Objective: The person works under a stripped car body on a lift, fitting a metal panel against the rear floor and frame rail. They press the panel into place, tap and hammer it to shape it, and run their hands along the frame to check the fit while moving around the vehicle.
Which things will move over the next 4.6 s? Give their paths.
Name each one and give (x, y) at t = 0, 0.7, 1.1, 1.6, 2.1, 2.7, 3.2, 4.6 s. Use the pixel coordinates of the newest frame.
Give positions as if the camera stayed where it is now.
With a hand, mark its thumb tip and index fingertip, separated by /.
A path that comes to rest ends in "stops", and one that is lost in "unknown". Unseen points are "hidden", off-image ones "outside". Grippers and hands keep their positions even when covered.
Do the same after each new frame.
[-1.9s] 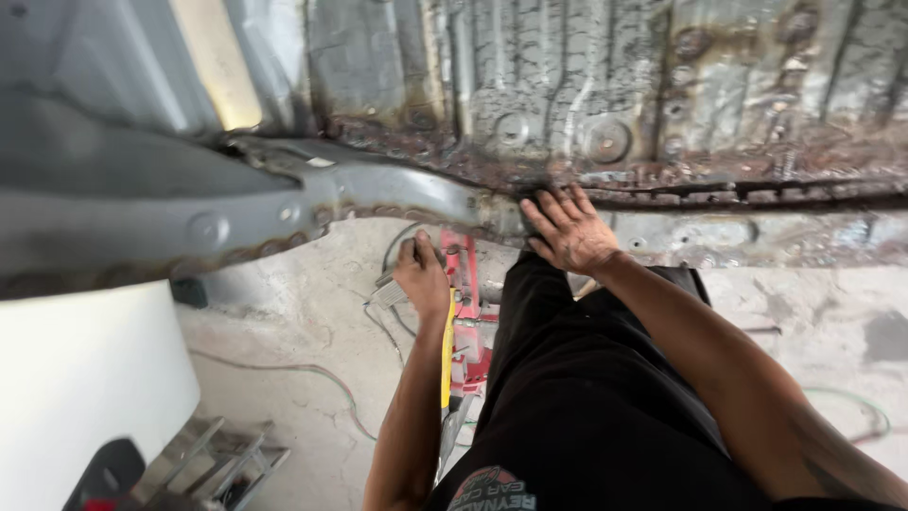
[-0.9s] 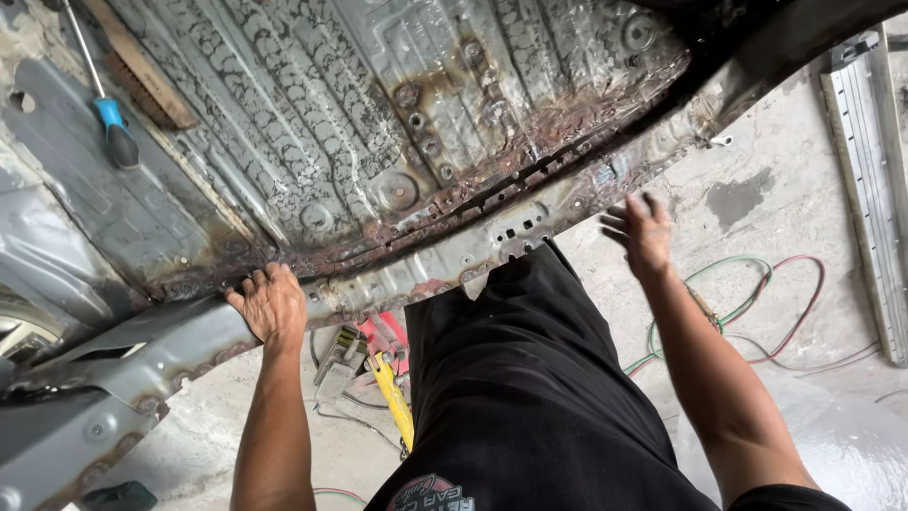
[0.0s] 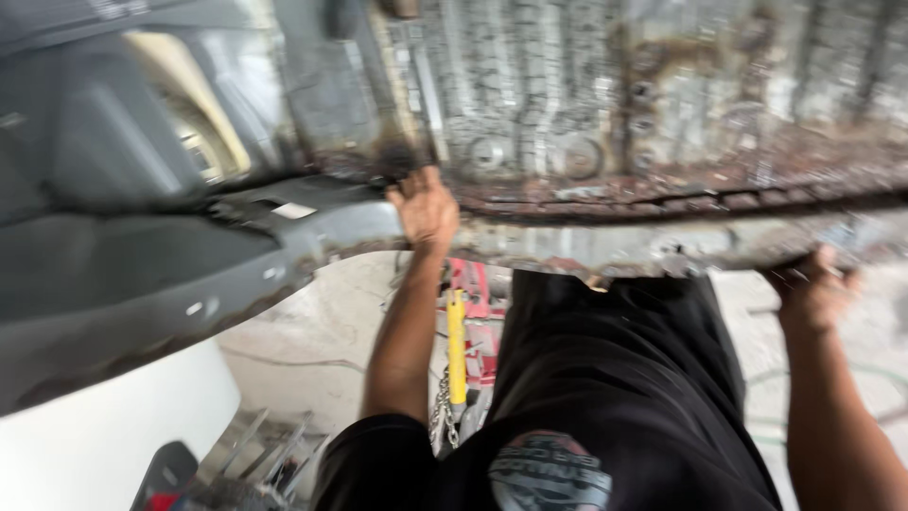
long curved grey metal body panel: (664, 247) (664, 249) (665, 252) (667, 246) (663, 242) (675, 233) (601, 266) (609, 271)
left hand: (437, 185)/(430, 176) (450, 172)/(431, 147) (450, 182)/(438, 166) (457, 188)/(448, 170) (464, 197)/(453, 180) (457, 201)/(455, 199) (455, 196)/(452, 186) (481, 189)/(491, 186)
right hand: (829, 247)/(839, 235) (820, 241)/(799, 229) (814, 243)/(793, 236) (815, 234)/(795, 231) (832, 229)/(809, 237) (741, 204)/(765, 191) (545, 234)/(518, 179) (554, 233)/(527, 180)

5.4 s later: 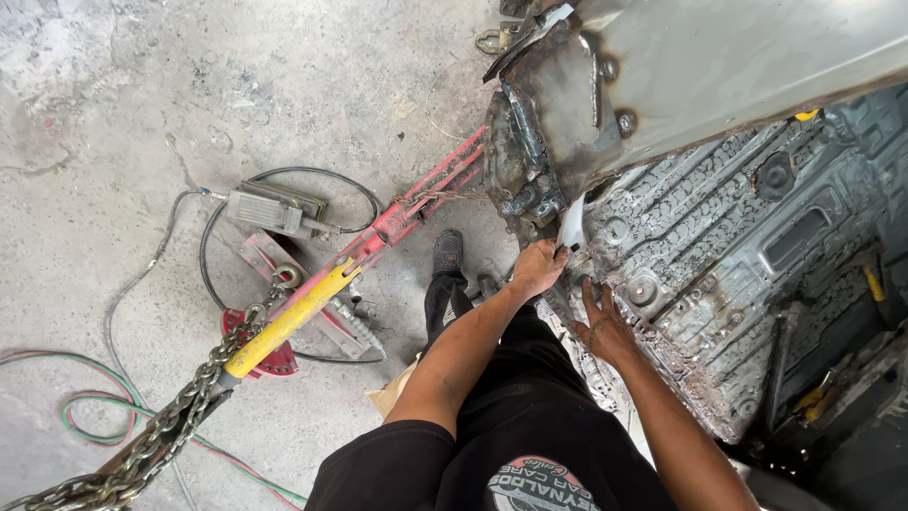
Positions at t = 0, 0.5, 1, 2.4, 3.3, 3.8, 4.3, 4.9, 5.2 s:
long curved grey metal body panel: (593, 369) (591, 365) (593, 366) (598, 370) (604, 380) (646, 382) (616, 382) (608, 385) (595, 385)
left hand: (568, 248)/(560, 246) (565, 249)/(556, 254) (564, 248)/(557, 251) (565, 248)/(560, 247) (564, 248)/(555, 250) (560, 250)/(541, 267) (536, 243)/(524, 254) (563, 253)/(574, 230) (542, 244)/(545, 223)
right hand: (570, 323)/(586, 277) (567, 323)/(582, 277) (566, 322)/(582, 277) (572, 324)/(584, 275) (570, 326)/(583, 277) (574, 350)/(594, 320) (645, 446)/(632, 441) (639, 436)/(631, 436) (640, 431)/(634, 429)

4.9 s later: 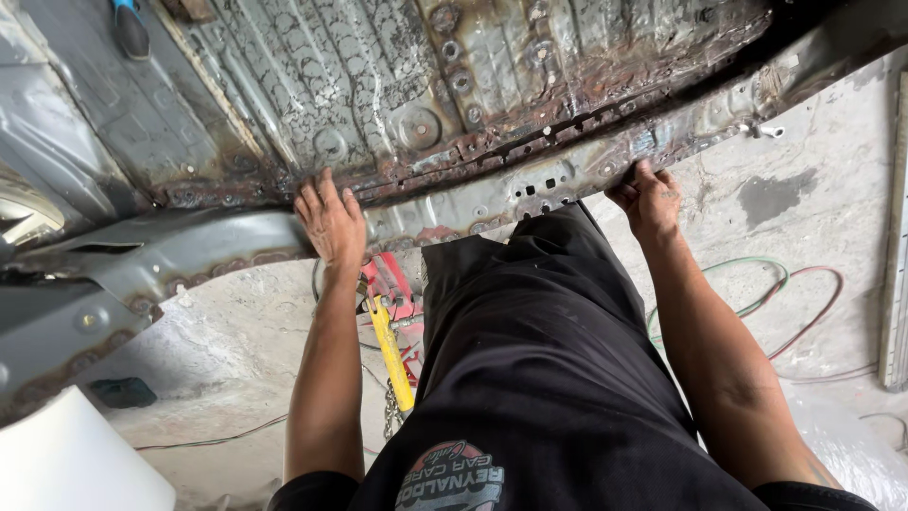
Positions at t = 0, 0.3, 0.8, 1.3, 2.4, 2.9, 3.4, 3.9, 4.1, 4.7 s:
long curved grey metal body panel: (532, 187) (531, 195) (546, 183) (531, 185) (514, 202) (523, 198) (520, 200) (528, 195) (533, 194) (521, 197)
left hand: (346, 194)/(324, 173) (343, 197)/(324, 183) (340, 194)/(321, 178) (345, 182)/(328, 167) (324, 234)/(334, 229) (326, 239)/(331, 225) (323, 230)/(337, 225) (353, 233)/(378, 222) (354, 237)/(378, 228) (355, 234)/(372, 229)
right hand: (644, 156)/(641, 161) (638, 151)/(637, 151) (659, 138)/(637, 146) (646, 144)/(635, 150) (773, 85)/(754, 81) (768, 92)/(745, 89) (764, 89)/(735, 90) (796, 67)/(758, 61) (792, 75)/(752, 75) (792, 71)/(749, 73)

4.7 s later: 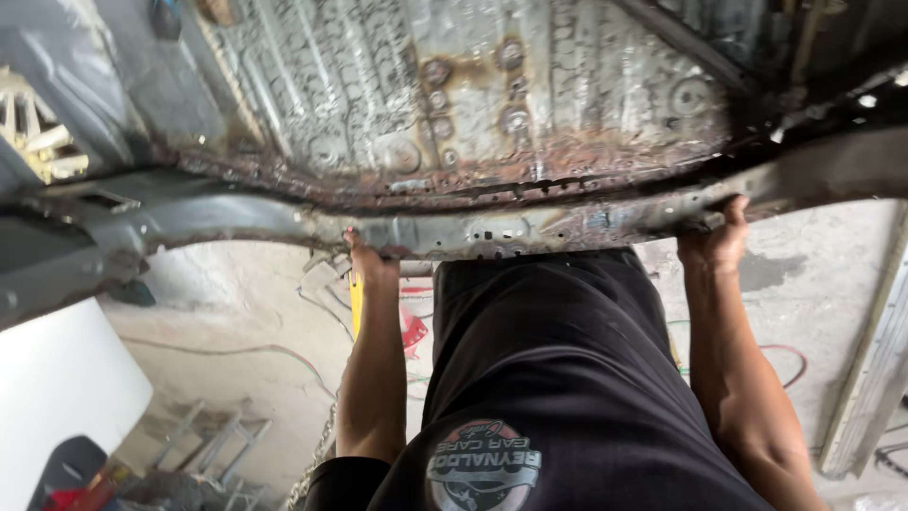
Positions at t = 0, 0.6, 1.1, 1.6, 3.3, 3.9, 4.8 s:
long curved grey metal body panel: (490, 231) (499, 228) (499, 225) (494, 224) (510, 232) (503, 222) (513, 206)
steel hammer with pipe handle: (678, 37) (678, 37) (678, 37) (678, 37) (617, 62) (523, 367) (511, 345)
left hand: (340, 225)/(360, 221) (365, 230)/(387, 236) (365, 225)/(395, 238) (373, 224)/(407, 231) (335, 180)/(327, 166) (374, 191)/(370, 174) (367, 177)/(362, 161)
right hand: (755, 185)/(721, 174) (754, 183)/(715, 164) (737, 188)/(705, 180) (724, 187)/(700, 185) (649, 56)/(674, 46) (549, 343)/(538, 337) (531, 296)/(523, 297)

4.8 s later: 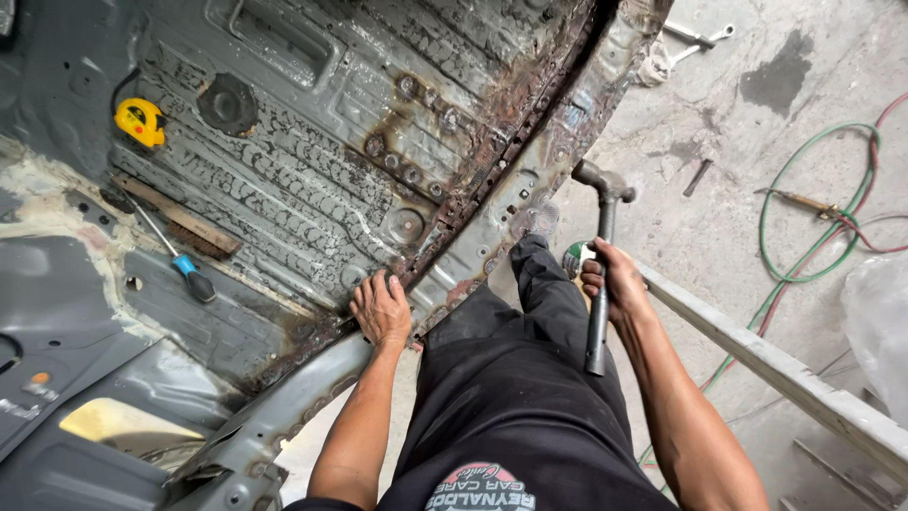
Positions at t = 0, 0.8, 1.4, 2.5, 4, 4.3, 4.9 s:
long curved grey metal body panel: (514, 199) (514, 204) (508, 215) (486, 208) (499, 201) (500, 202) (501, 212)
steel hammer with pipe handle: (604, 255) (625, 217) (632, 225) (610, 225) (658, 204) (669, 199) (481, 87)
left hand: (394, 279)/(383, 274) (453, 290)/(481, 291) (452, 285)/(473, 274) (446, 280)/(468, 282) (444, 298)/(413, 251) (442, 302)/(413, 254) (441, 307)/(413, 260)
right hand: (598, 241)/(594, 250) (611, 210)/(605, 208) (617, 218)/(615, 218) (599, 225)/(591, 217) (641, 203)/(643, 198) (654, 199)/(655, 191) (466, 45)/(471, 54)

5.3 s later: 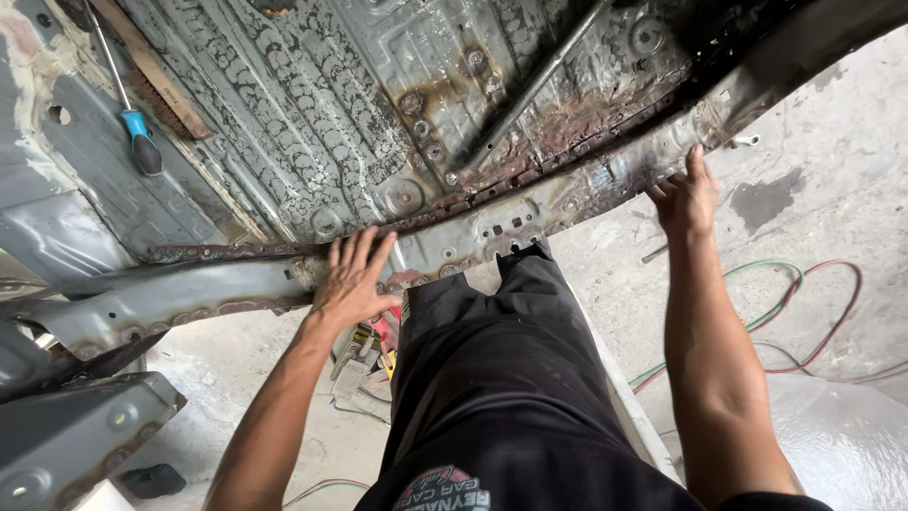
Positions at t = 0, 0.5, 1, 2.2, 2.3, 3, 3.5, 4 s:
long curved grey metal body panel: (504, 223) (513, 228) (511, 236) (512, 252) (513, 250) (507, 244) (512, 244) (512, 253)
left hand: (395, 307)/(384, 234) (333, 307)/(347, 247) (342, 319)/(350, 260) (333, 332)/(340, 270) (329, 330)/(339, 269) (345, 323)/(346, 266) (343, 329)/(349, 269) (336, 329)/(344, 273)
right hand: (700, 144)/(692, 148) (714, 126)/(693, 115) (715, 141)/(694, 133) (709, 176)/(689, 170) (704, 176)/(689, 167) (704, 160)/(686, 145) (715, 160)/(696, 156) (707, 169)/(692, 170)

